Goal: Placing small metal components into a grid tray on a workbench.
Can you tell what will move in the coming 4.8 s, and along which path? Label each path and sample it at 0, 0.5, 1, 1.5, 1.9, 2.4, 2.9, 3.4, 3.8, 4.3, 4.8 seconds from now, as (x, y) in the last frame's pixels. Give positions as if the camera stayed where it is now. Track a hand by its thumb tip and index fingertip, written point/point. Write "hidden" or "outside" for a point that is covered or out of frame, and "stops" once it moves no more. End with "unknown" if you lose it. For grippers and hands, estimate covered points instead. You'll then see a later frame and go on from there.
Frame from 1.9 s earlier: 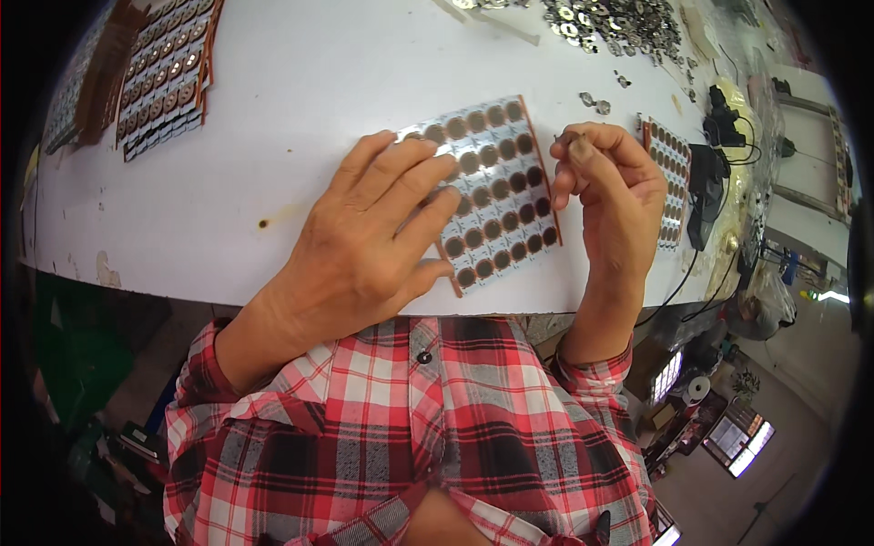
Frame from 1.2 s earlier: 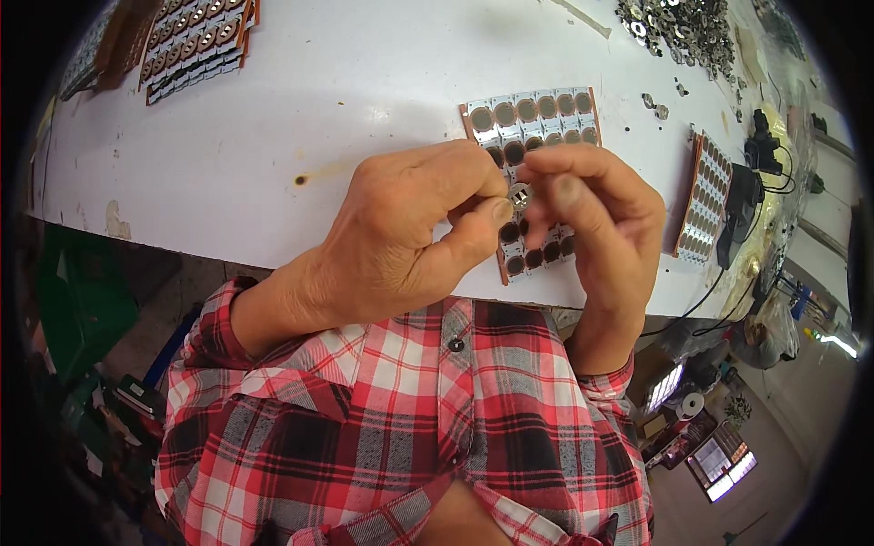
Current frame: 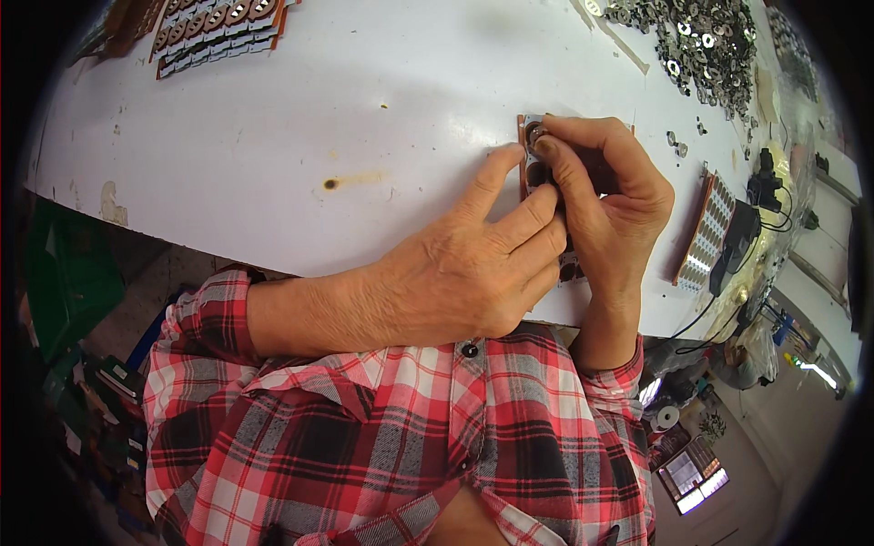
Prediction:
round metal battery clip: (672, 138) (672, 138) (668, 135) (618, 149) (567, 138) stops
round metal battery clip: (681, 149) (681, 149) (681, 149) (681, 149) (681, 149) (681, 149) (681, 149) (679, 149) (641, 155) (584, 151) (586, 141)
left hand: (515, 280)/(529, 248) (520, 284)/(525, 260) (498, 297)/(528, 245) (506, 287)/(532, 246) unknown
right hand: (548, 141)/(552, 119) (547, 145)/(548, 131) (675, 146)/(678, 130) (636, 145)/(633, 134) (570, 138)/(572, 121) (569, 143)/(575, 130) (567, 150)/(565, 134) (682, 154)/(689, 139) (648, 153)/(648, 133) (589, 156)/(592, 101) (585, 148)/(601, 106)

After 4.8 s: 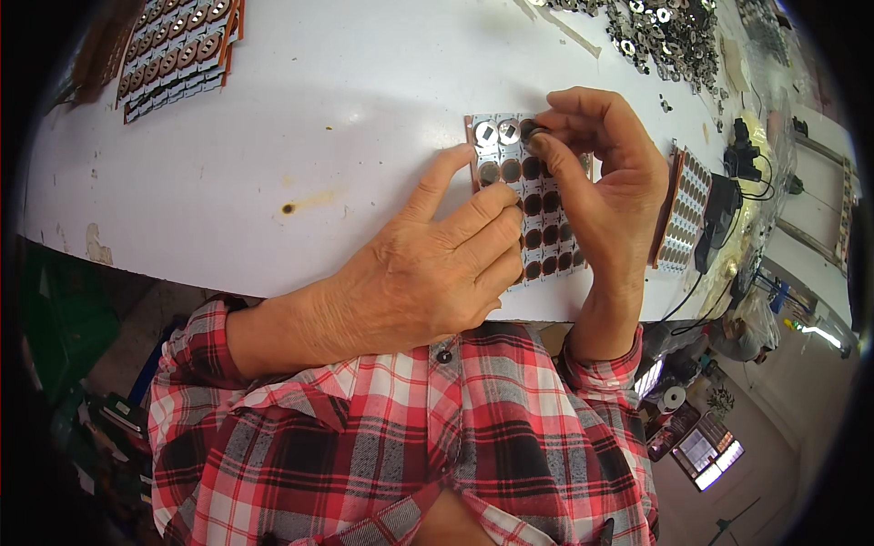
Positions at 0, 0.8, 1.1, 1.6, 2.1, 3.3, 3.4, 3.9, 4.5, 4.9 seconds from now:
grid circuit board with round pads: (533, 199) (531, 199) (528, 200) (499, 176) (498, 179) (498, 184) (498, 184) (504, 189) (510, 196) (510, 196)
round metal battery clip: (535, 134) (530, 131) (529, 130) (493, 126) stops
round metal battery clip: hidden hidden hidden hidden (595, 136) (539, 173) (539, 173) (539, 153) (524, 132) (516, 125)
left hand: (477, 287)/(497, 247) (478, 290)/(496, 247) (478, 297)/(492, 250) (462, 292)/(470, 233) (467, 300)/(471, 230) (465, 296)/(476, 224) (465, 295)/(476, 224) (466, 302)/(482, 231) (466, 302)/(480, 238) (464, 301)/(478, 240)
right hand: (541, 140)/(553, 96) (539, 131)/(541, 121) (551, 130)/(554, 104) (634, 79)/(624, 55) (601, 148)/(605, 123) (595, 187)/(599, 155) (583, 192)/(585, 161) (561, 165)/(556, 149) (538, 122)/(531, 119) (528, 131)/(524, 113)

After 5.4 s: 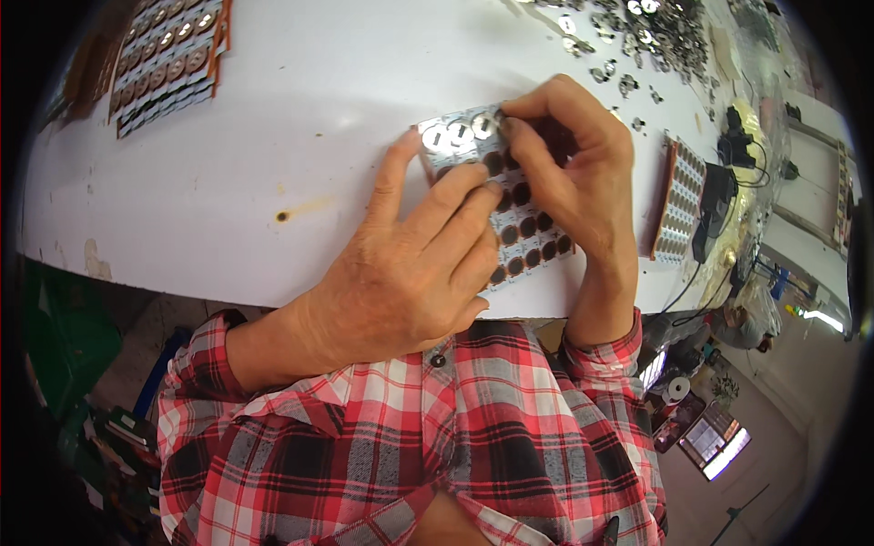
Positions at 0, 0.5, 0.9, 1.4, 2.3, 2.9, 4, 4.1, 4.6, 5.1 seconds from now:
round metal battery clip: hidden (574, 126) (591, 129) (583, 125) (528, 115) stops
round metal battery clip: hidden hidden hidden hidden hidden hidden (478, 199) (473, 204) (471, 187) (495, 186)
left hand: (465, 303)/(475, 235) (471, 303)/(474, 231) (465, 300)/(471, 231) (464, 304)/(472, 231) (469, 303)/(476, 237) (466, 302)/(474, 231) (458, 223)/(473, 201) (455, 213)/(471, 193) (451, 190)/(460, 183) (443, 185)/(457, 185)
right hand: (514, 122)/(512, 113) (584, 125)/(578, 100) (590, 131)/(585, 113) (588, 126)/(590, 111) (538, 126)/(537, 109) (610, 114)/(611, 86) (519, 196)/(502, 159) (516, 200)/(499, 163) (501, 188)/(485, 156) (513, 184)/(498, 161)

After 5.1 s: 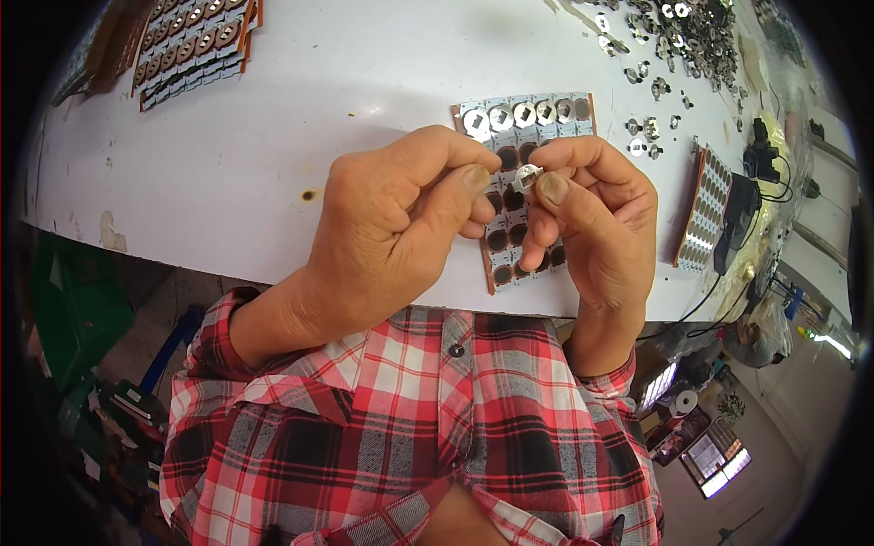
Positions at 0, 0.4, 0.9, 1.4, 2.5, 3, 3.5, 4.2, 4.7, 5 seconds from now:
round metal battery clip: (527, 177) (608, 133) (584, 117) (579, 112) (578, 96) stops
round metal battery clip: hidden hidden hidden hidden (616, 184) (575, 182) (520, 182) (481, 159) (470, 156) (478, 148)
left hand: (472, 175)/(486, 176) (495, 268)/(529, 206) (489, 302)/(525, 207) (490, 300)/(518, 206) (490, 290)/(523, 187) (490, 277)/(541, 179) (481, 267)/(509, 171) (477, 287)/(482, 225) (476, 284)/(480, 218) (472, 283)/(481, 212)
right hand: (542, 178)/(528, 154) (616, 134)/(611, 113) (594, 120)/(594, 98) (586, 119)/(583, 100) (621, 187)/(627, 171) (526, 219)/(533, 206) (529, 188)/(541, 173) (501, 154)/(504, 147) (499, 163)/(486, 140) (630, 140)/(634, 116)

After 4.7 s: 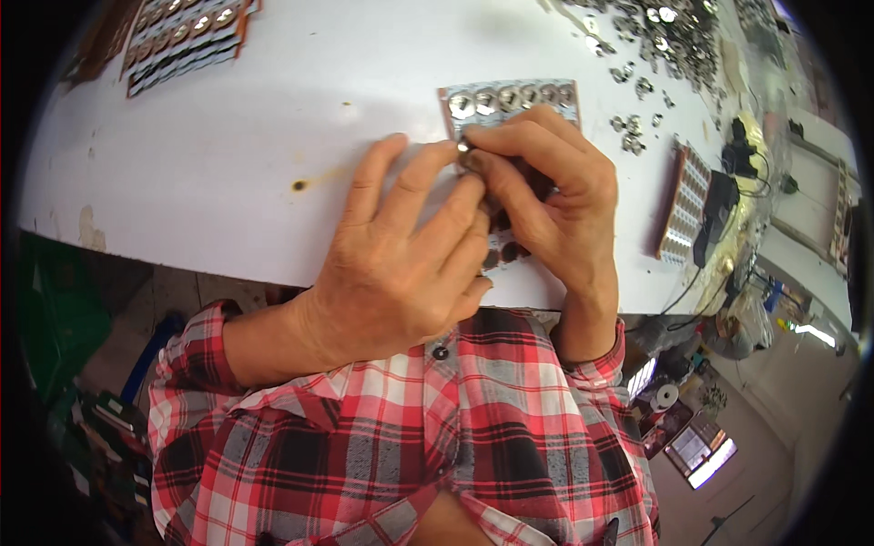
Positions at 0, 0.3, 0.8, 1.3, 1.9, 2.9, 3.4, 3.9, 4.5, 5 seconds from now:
round metal battery clip: hidden (619, 126) (554, 163) (504, 141) (495, 140) stops
round metal battery clip: hidden hidden hidden hidden hidden hidden (630, 140) (603, 130) (613, 131) (598, 175)
right hand: (490, 157)/(478, 133) (615, 137)/(619, 114) (570, 151)/(551, 122) (524, 141)/(517, 116) (511, 141)/(524, 122) (627, 149)/(628, 132) (630, 150)/(633, 130) (649, 158)/(653, 145) (617, 135)/(615, 120) (635, 163)/(635, 153)

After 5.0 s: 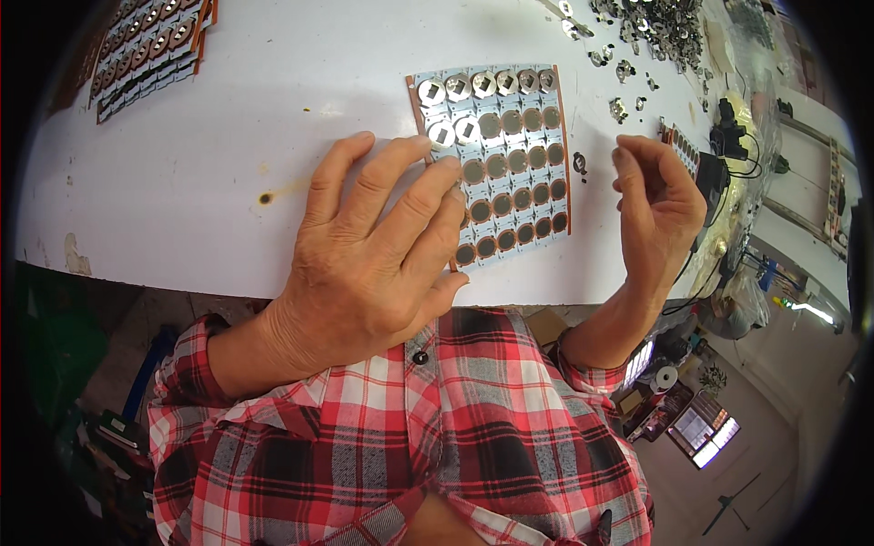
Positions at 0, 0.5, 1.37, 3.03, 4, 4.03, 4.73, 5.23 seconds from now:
round metal battery clip: (580, 164) (589, 160) (497, 127) stops
round metal battery clip: hidden hidden hidden (596, 117) (582, 112) (584, 115) (522, 132) (516, 127)
right hand: (620, 149)/(619, 139) (591, 152)/(591, 155) (508, 128)/(508, 108) (636, 132)/(637, 118) (598, 130)/(591, 113) (599, 129)/(592, 114) (537, 127)/(529, 116) (525, 131)/(522, 110)

